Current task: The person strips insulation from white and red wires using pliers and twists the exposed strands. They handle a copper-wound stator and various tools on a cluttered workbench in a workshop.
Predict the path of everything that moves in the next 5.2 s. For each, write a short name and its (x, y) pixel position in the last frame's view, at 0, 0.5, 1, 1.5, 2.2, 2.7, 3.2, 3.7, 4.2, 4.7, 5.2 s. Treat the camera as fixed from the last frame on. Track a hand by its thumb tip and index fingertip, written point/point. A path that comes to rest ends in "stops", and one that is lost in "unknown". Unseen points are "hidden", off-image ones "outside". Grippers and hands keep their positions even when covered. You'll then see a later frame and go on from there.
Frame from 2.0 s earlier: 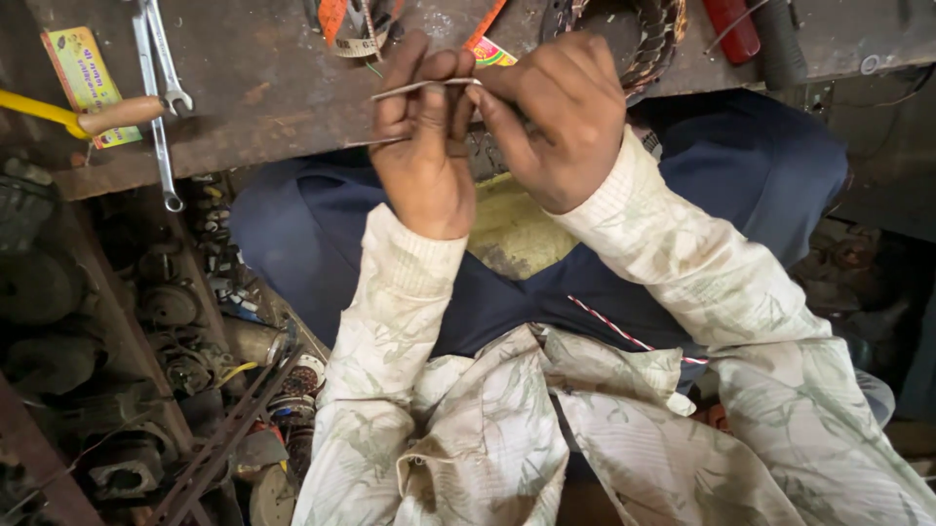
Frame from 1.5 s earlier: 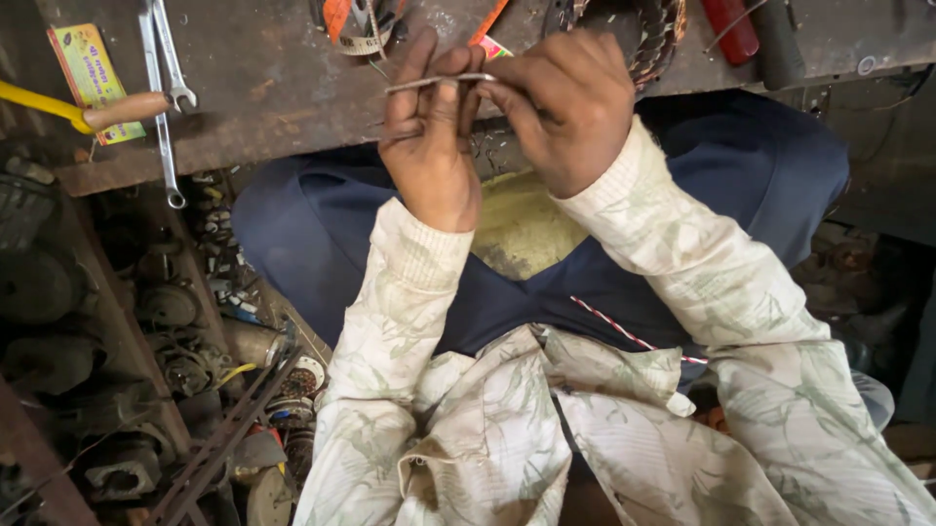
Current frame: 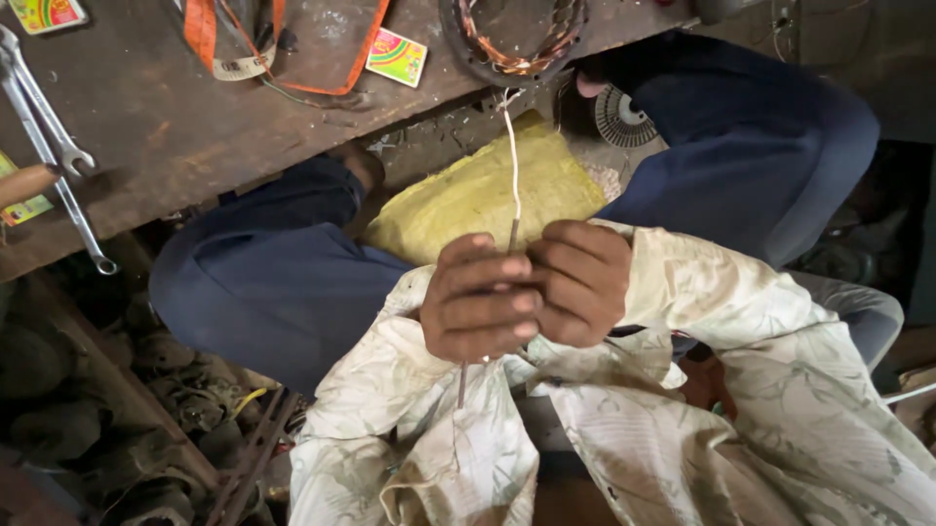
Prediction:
short white lead wire: (515, 183) (522, 233) (527, 232) (565, 218) (612, 75) outside stops
short white lead wire: hidden hidden hidden hidden (509, 95) (509, 95) (529, 113) (524, 151) (515, 165) (511, 222) (470, 219)
thin brown insulating sleeve: (513, 238) (517, 147) (514, 133) (516, 112) (547, 40) (551, 32) stops
thin brown insulating sleeve: (462, 383) (501, 391) (514, 384) (527, 377) hidden hidden hidden hidden (513, 160) hidden hidden
left hand: (526, 315)/(523, 324) (551, 329)/(563, 335) (568, 325)/(579, 331) (572, 325)/(589, 324) (460, 163)/(475, 163) (511, 127)/(489, 97) (530, 134)/(524, 124) (518, 126)/(511, 108) (490, 116)/(518, 75) (513, 212)/(534, 167) (506, 191)/(505, 172)
right hand: (517, 280)/(529, 277) (503, 172)/(526, 171) (503, 144)/(526, 147) (511, 137)/(534, 115) outside/(575, 36) (528, 137)/(535, 119) (532, 149)/(528, 123) (515, 195)/(521, 180) (509, 226)/(511, 215) (517, 295)/(491, 287) (516, 295)/(478, 284)

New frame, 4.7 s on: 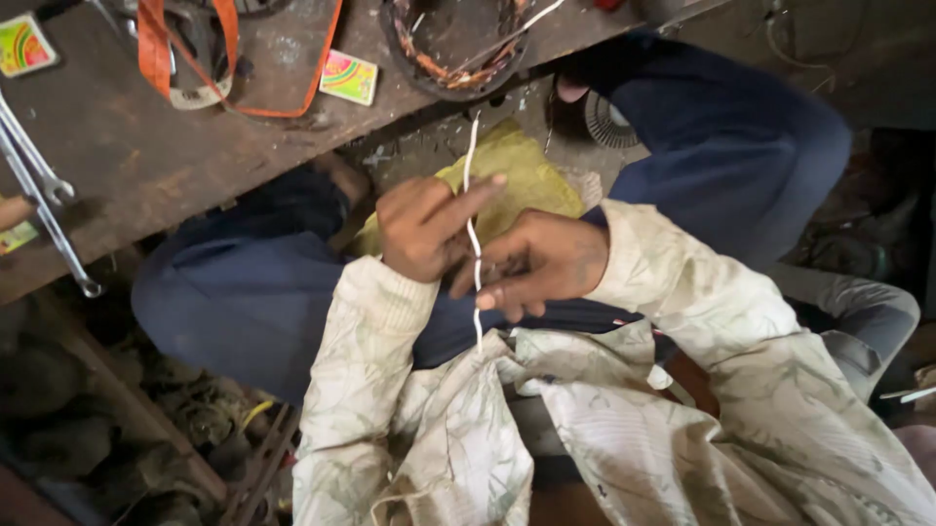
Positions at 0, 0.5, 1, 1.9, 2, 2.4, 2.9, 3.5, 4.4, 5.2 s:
short white lead wire: (472, 234) (417, 234) (362, 200) (443, 124) (420, 155) (285, 210) (330, 161) (319, 166) (369, 139) (372, 129)
thin brown insulating sleeve: hidden hidden hidden hidden hidden hidden (266, 163) (281, 170) (318, 138) (330, 139)
left hand: (479, 223)/(491, 178) (461, 203)/(454, 185) (387, 163)/(389, 152) (224, 223)/(281, 208) (216, 239)/(263, 232) (202, 169)/(212, 156) (283, 170)/(261, 144) (321, 173)/(296, 147) (356, 137)/(328, 101) (366, 133)/(338, 100)
right hand: (484, 306)/(461, 299) (469, 308)/(427, 299) (422, 262)/(350, 249) (356, 264)/(344, 244) (350, 253)/(332, 230) (341, 212)/(304, 184) (382, 160)/(349, 152) (359, 167)/(330, 149) (388, 144)/(384, 125) (396, 134)/(383, 108)

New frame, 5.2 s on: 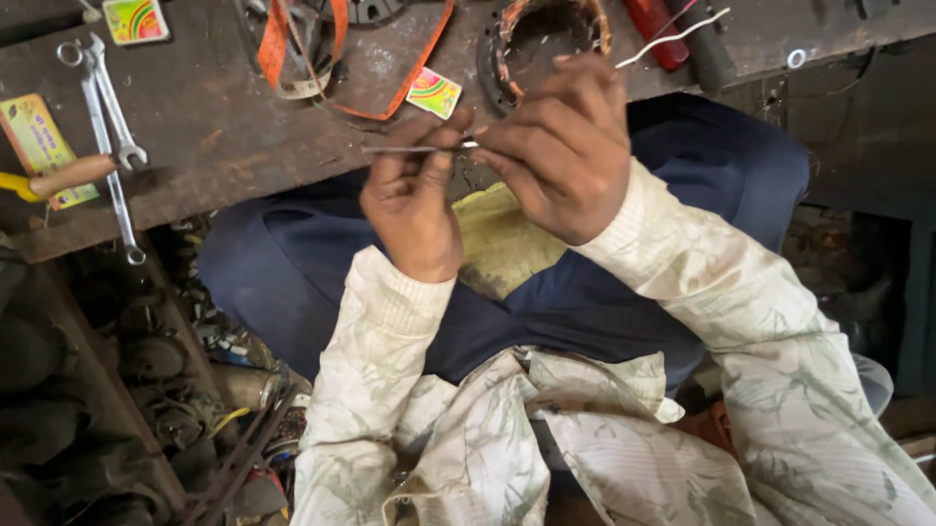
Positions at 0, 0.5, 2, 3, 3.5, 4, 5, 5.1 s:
short white lead wire: (471, 145) (479, 129) (583, 238) (578, 270) (590, 272) (583, 267) (616, 276) (627, 259)
thin brown insulating sleeve: (412, 149) (423, 139) (581, 314) (560, 217) (566, 193) (552, 176) (567, 160) (573, 154)
left hand: (447, 149)/(428, 116) (441, 136)/(415, 109) (571, 363)/(571, 356) (602, 353)/(610, 360) (601, 350)/(618, 355) (597, 348)/(615, 352) (593, 336)/(617, 342) (571, 300)/(592, 304)
right hand: (484, 153)/(487, 127) (495, 145)/(497, 120) (560, 282)/(586, 279) (544, 206)/(567, 205) (549, 168)/(570, 176) (537, 164)/(559, 166) (548, 166)/(574, 146) (559, 165)/(583, 149)

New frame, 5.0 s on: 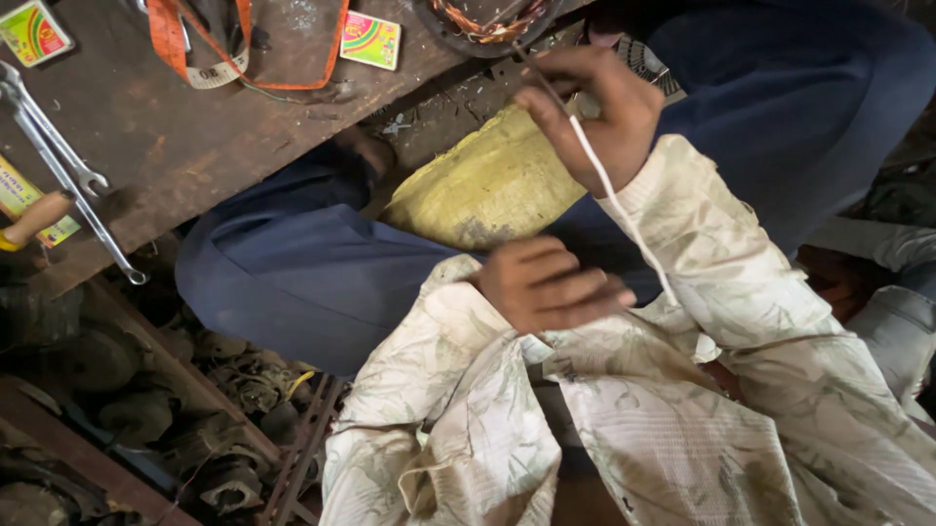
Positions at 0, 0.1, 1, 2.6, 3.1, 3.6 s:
short white lead wire: (622, 212) (632, 190) hidden outside stops
thin brown insulating sleeve: (543, 80) (548, 71) outside hidden hidden hidden
left hand: (604, 282)/(627, 291) (575, 246)/(593, 252) (516, 36)/(511, 8) (418, 127)/(398, 94) (433, 128)/(408, 104) (470, 164)/(441, 130)
right hand: (522, 92)/(548, 60) (533, 89)/(560, 61) outside unknown

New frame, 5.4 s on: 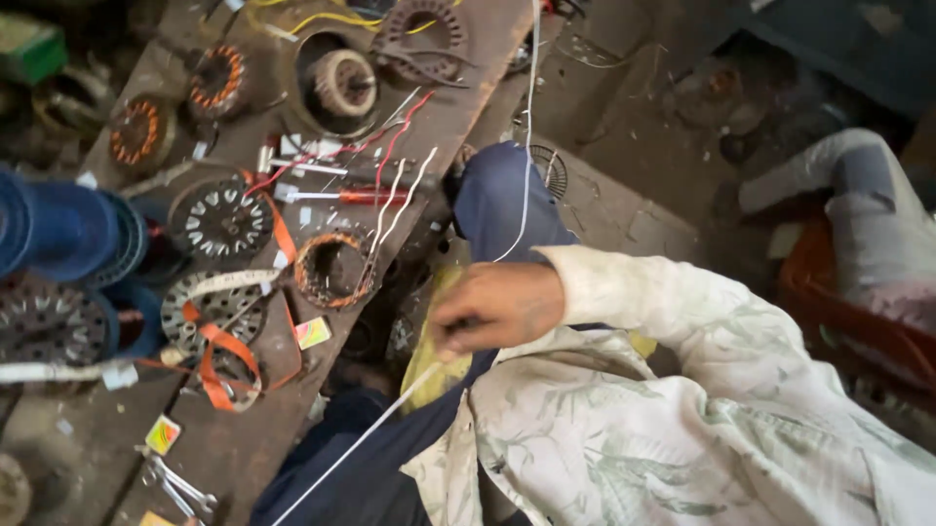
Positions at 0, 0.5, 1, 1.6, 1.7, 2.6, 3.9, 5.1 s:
long white wire: (431, 373) (693, 135) (478, 266) (428, 275) (435, 268) (509, 224) (430, 207) (434, 152)
dark metal pliers: (417, 63) (417, 63) hidden hidden hidden hidden (440, 316) (426, 293)
right hand: (461, 354)/(464, 347) (691, 351)/(655, 343) (463, 274)/(462, 265) (468, 87)/(476, 78) unknown

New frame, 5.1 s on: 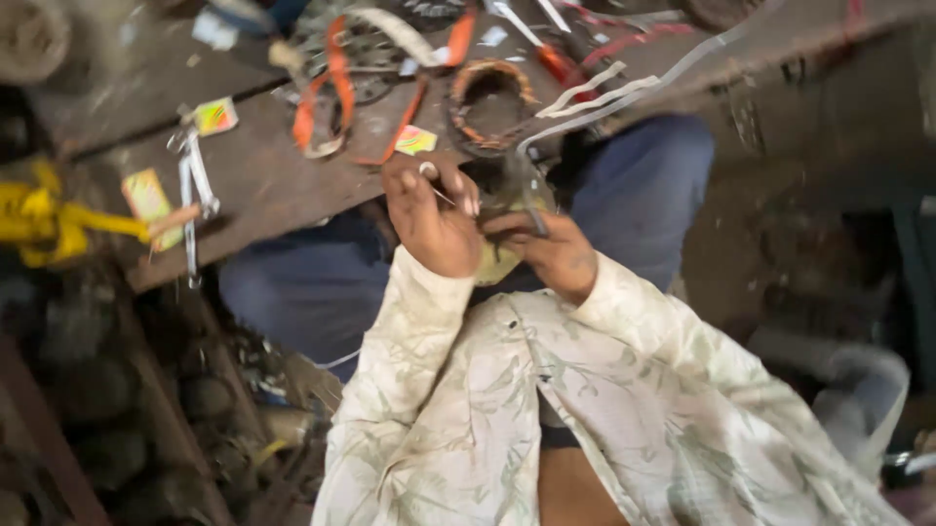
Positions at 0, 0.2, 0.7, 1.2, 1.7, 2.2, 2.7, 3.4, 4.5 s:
long white wire: (643, 88) (714, 36) stops
cut length of white wire: (336, 361) (349, 322) (370, 253) (379, 233) (389, 230) (385, 217) (400, 239) (514, 246) (610, 217)
dark metal pliers: (529, 197) (534, 194) (493, 209) (485, 216) (393, 158) (367, 132) (383, 108) stops
left hand: (415, 177)/(433, 175) (368, 131)/(361, 123) (296, 90)/(281, 80) (274, 79)/(268, 81) (247, 99)/(241, 106) (256, 88)/(254, 97) (244, 99)/(241, 100) (436, 217)/(431, 227) unknown
right hand: (517, 250)/(499, 233) (534, 230)/(515, 216) (508, 215)/(476, 207) (501, 224)/(484, 201) (415, 183)/(405, 154) (386, 157)/(376, 118) (421, 196)/(407, 161) (573, 276)/(563, 261) (703, 185)/(715, 167)

